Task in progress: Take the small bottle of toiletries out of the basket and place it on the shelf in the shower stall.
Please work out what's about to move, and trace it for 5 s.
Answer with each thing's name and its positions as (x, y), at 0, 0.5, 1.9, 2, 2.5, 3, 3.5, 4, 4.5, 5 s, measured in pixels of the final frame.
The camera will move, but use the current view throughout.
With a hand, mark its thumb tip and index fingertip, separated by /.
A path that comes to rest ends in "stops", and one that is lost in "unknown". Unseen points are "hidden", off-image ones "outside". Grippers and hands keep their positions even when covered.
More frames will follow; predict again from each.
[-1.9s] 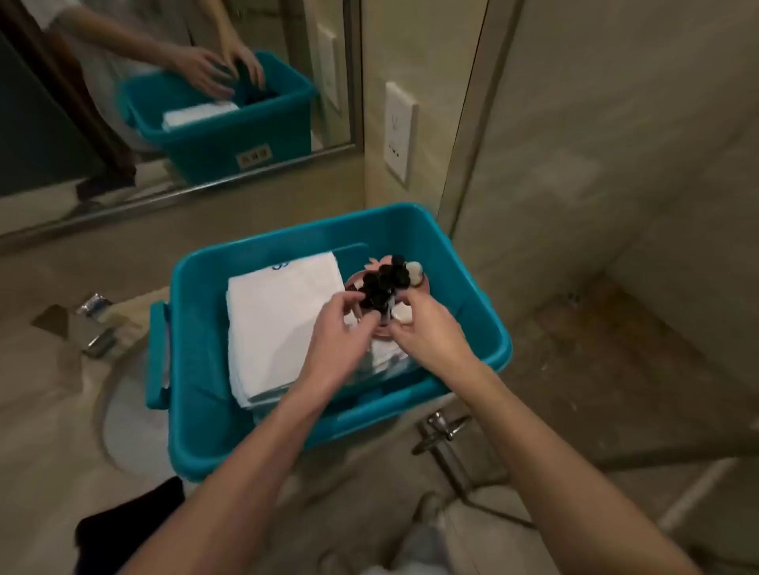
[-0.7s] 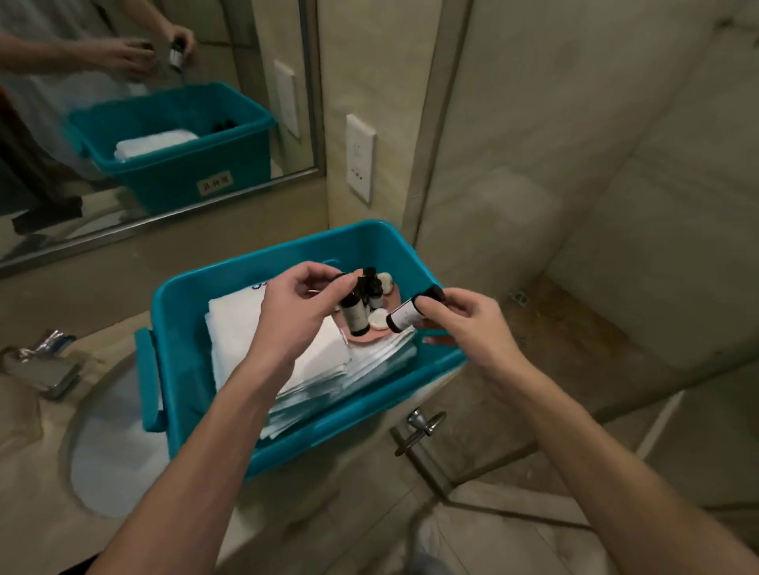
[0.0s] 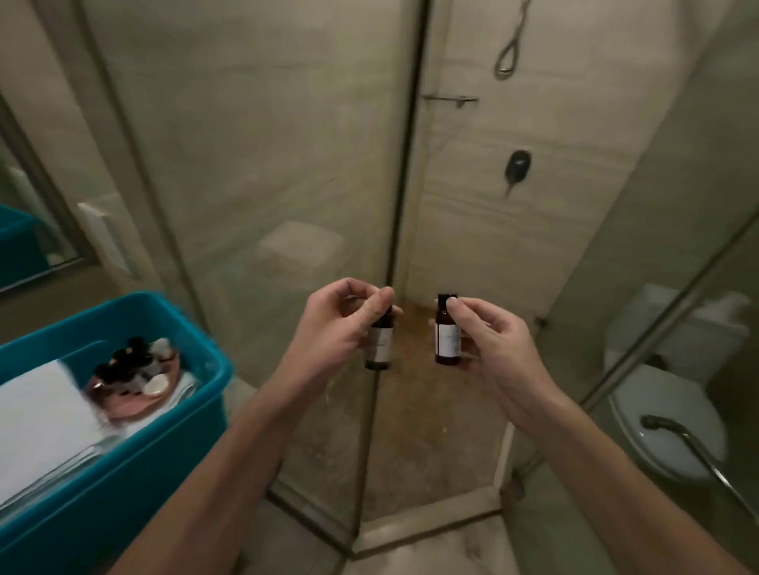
small dark bottle with beige label: (379, 340) (559, 289) (479, 92) (474, 88) (454, 80) stops
small dark bottle with white label: (447, 331) (575, 306) (510, 107) (507, 101) (480, 88) (470, 84) (460, 86) stops
left hand: (392, 290)/(385, 302) (573, 251)/(562, 260) (482, 77)/(479, 81) (477, 75)/(475, 77) (457, 68)/(455, 69) (454, 72)/(455, 73) (452, 78)/(451, 78) (450, 87)/(448, 84) stops
right hand: (451, 300)/(439, 305) (586, 282)/(559, 288) (509, 99)/(508, 100) (507, 93)/(506, 93) (480, 80)/(480, 80) (469, 79)/(471, 78) (458, 79)/(461, 79) (455, 89)/(460, 85) stops

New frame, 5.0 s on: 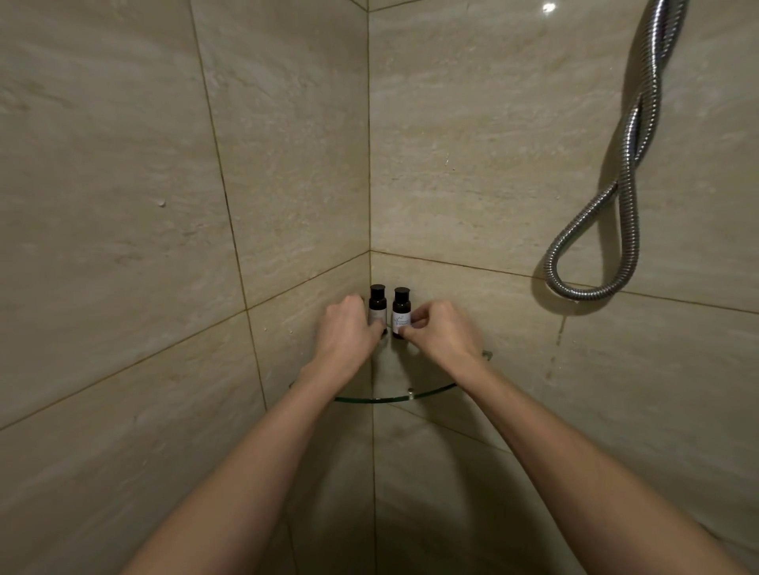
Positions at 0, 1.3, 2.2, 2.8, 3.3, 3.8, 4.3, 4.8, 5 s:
left hand: (378, 318)/(369, 311) outside unknown
right hand: (398, 326)/(409, 319) outside unknown

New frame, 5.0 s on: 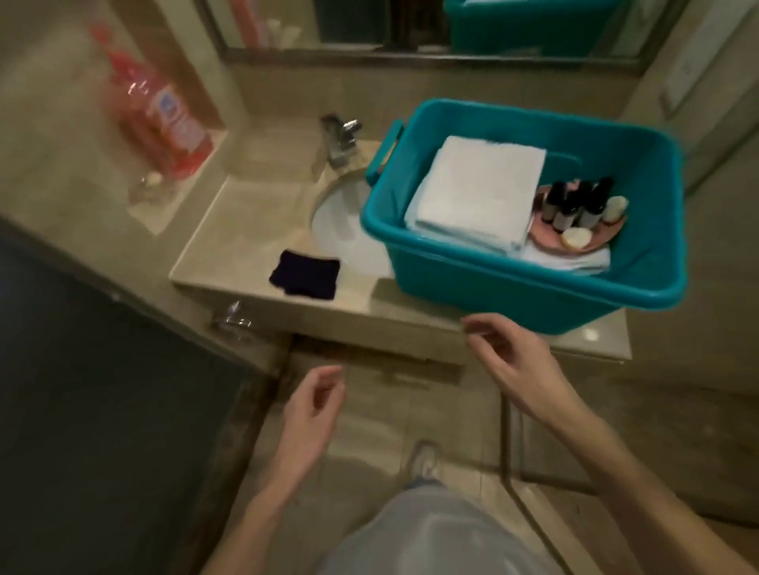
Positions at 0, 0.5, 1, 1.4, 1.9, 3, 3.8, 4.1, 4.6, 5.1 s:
small dark bottle with beige label: (553, 203) (553, 203) (552, 197) (546, 200) (548, 191) outside hidden hidden hidden hidden
small dark bottle with white label: (568, 211) (568, 211) (567, 210) (561, 216) (576, 208) outside hidden hidden hidden hidden
left hand: (341, 390)/(344, 374) (498, 197)/(505, 180) (556, 182)/(564, 172) (558, 183)/(562, 181) (566, 151)/(561, 162) outside unknown
right hand: (472, 340)/(464, 326) (567, 225)/(567, 208) (566, 199)/(581, 188) (552, 199)/(568, 194) (604, 173)/(596, 184) outside unknown

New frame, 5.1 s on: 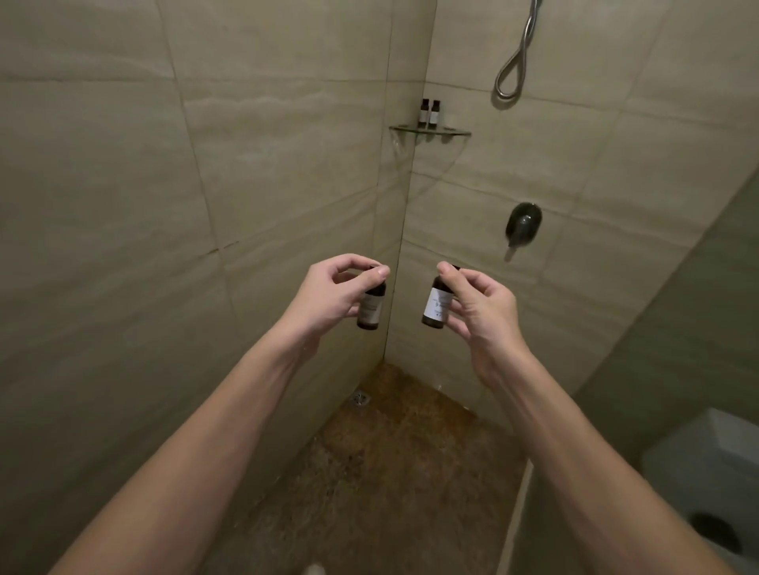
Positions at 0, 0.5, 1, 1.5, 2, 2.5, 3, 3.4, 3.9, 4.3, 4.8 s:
small dark bottle with beige label: (371, 305) (363, 186) (394, 147) (414, 113) (421, 121) stops
small dark bottle with white label: (439, 300) (414, 186) (435, 150) (442, 120) (437, 119) (437, 121) (434, 119) stops
left hand: (385, 268)/(385, 272) (368, 150)/(369, 156) (401, 117)/(402, 122) (420, 87)/(421, 91) (425, 97)/(427, 102) (424, 117)/(422, 107) (421, 115)/(416, 105) (421, 116)/(417, 105) (423, 113)/(414, 104) (413, 138)/(414, 139) (419, 273)/(420, 273)
right hand: (440, 264)/(442, 273) (413, 149)/(415, 159) (433, 122)/(436, 128) (440, 97)/(443, 102) (433, 102)/(438, 104) (433, 113)/(438, 110) (429, 113)/(436, 109) (427, 115)/(435, 111) (430, 117)/(436, 115) (456, 143)/(457, 139) (473, 294)/(473, 298)

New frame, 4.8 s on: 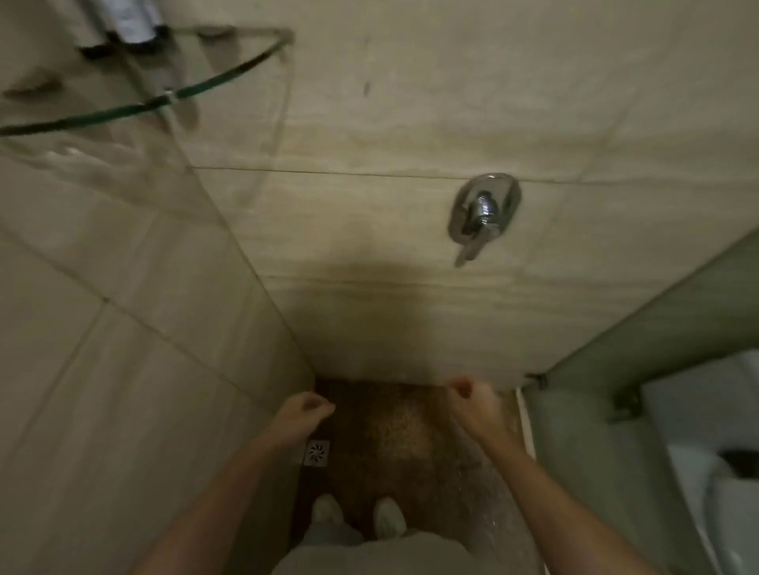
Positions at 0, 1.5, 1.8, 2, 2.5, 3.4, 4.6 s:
left hand: (332, 405)/(334, 406) outside outside outside unknown

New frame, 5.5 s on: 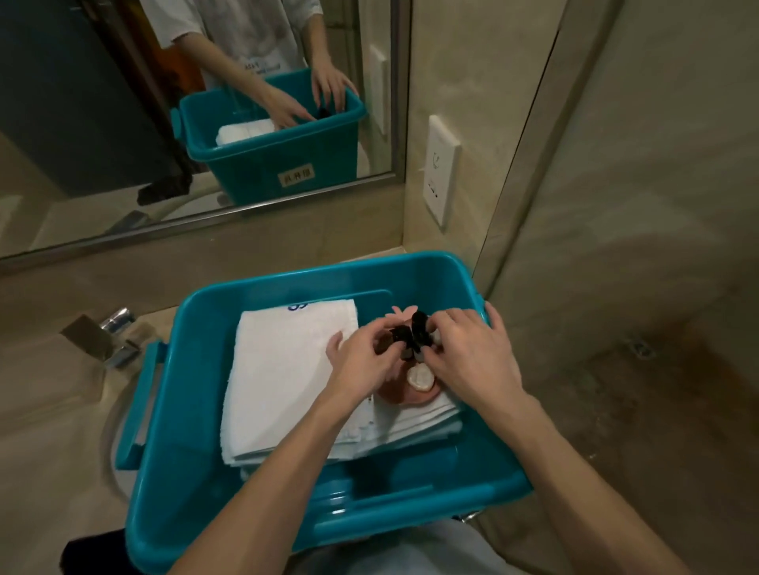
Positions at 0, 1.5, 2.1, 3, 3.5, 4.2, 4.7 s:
small dark bottle with beige label: (402, 341) (321, 397) outside hidden outside outside outside
small dark bottle with white label: (423, 334) (397, 432) hidden hidden hidden outside outside
left hand: (400, 338)/(403, 320) (337, 350)/(344, 349) unknown
right hand: (426, 347)/(432, 332) (429, 399)/(432, 384) unknown

